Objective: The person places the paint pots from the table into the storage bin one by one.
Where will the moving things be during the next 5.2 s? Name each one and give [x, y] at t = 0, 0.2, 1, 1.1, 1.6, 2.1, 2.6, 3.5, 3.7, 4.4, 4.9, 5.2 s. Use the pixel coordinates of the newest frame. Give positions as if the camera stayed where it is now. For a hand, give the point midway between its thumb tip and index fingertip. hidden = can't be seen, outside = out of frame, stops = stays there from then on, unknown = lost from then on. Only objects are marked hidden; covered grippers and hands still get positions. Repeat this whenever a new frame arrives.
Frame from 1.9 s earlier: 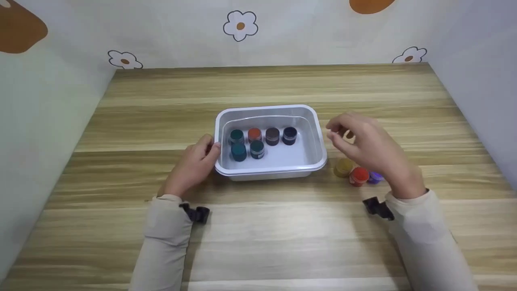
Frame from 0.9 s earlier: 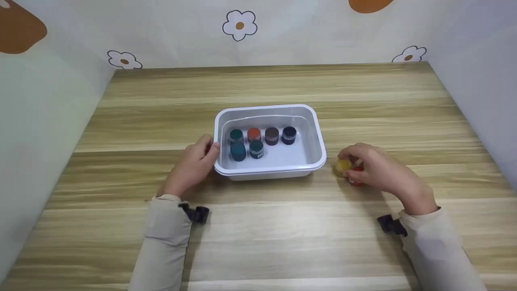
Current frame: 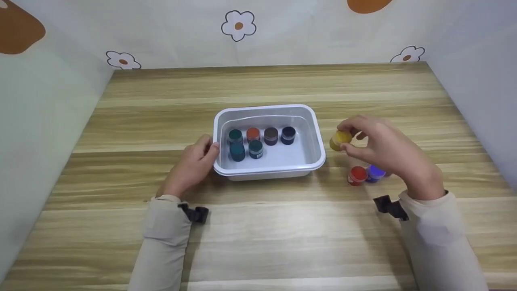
yellow paint pot: [341, 140] [319, 138] [274, 147] stops
magenta paint pot: hidden hidden [389, 166] [389, 166] [389, 166] [389, 166] [389, 166] [389, 166] [389, 166] [391, 165] [380, 143] [345, 133]
right hand: [335, 143] [315, 140] [268, 149] [268, 149] [265, 149] [265, 148] [285, 134] [377, 158] [380, 164] [384, 167] [374, 145] [336, 138]

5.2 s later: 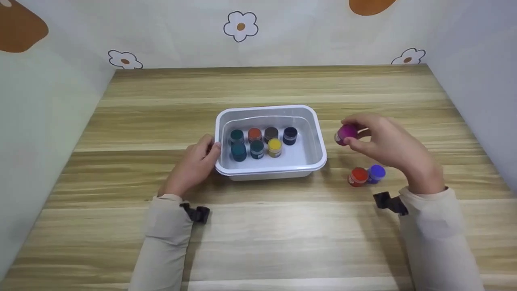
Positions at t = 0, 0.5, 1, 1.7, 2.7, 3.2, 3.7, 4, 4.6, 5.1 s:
magenta paint pot: [347, 134] [299, 135] [291, 145] stops
blue-violet paint pot: [376, 174] [376, 174] [376, 174] [376, 174] [376, 174] [376, 174] [376, 173] [377, 166] [318, 132] [246, 147]
right hand: [338, 139] [293, 140] [285, 147] [285, 150] [317, 132] [358, 160] [369, 175] [372, 168] [314, 135] [243, 151]

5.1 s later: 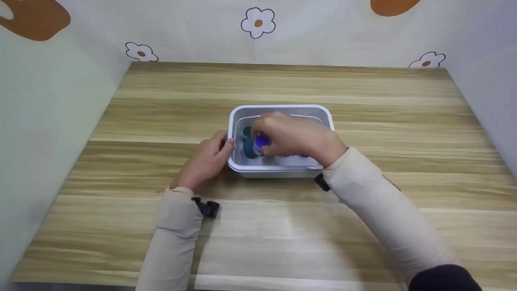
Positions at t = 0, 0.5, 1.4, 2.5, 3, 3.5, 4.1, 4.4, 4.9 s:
blue-violet paint pot: [261, 144] [250, 155] [252, 159] stops
red paint pot: [371, 179] [371, 179] [371, 179] [371, 179] [370, 180] [371, 151] [294, 146] [277, 152] [274, 156]
right hand: [256, 148] [247, 160] [251, 160] [365, 169] [363, 185] [363, 158] [289, 152] [272, 159] [267, 162]

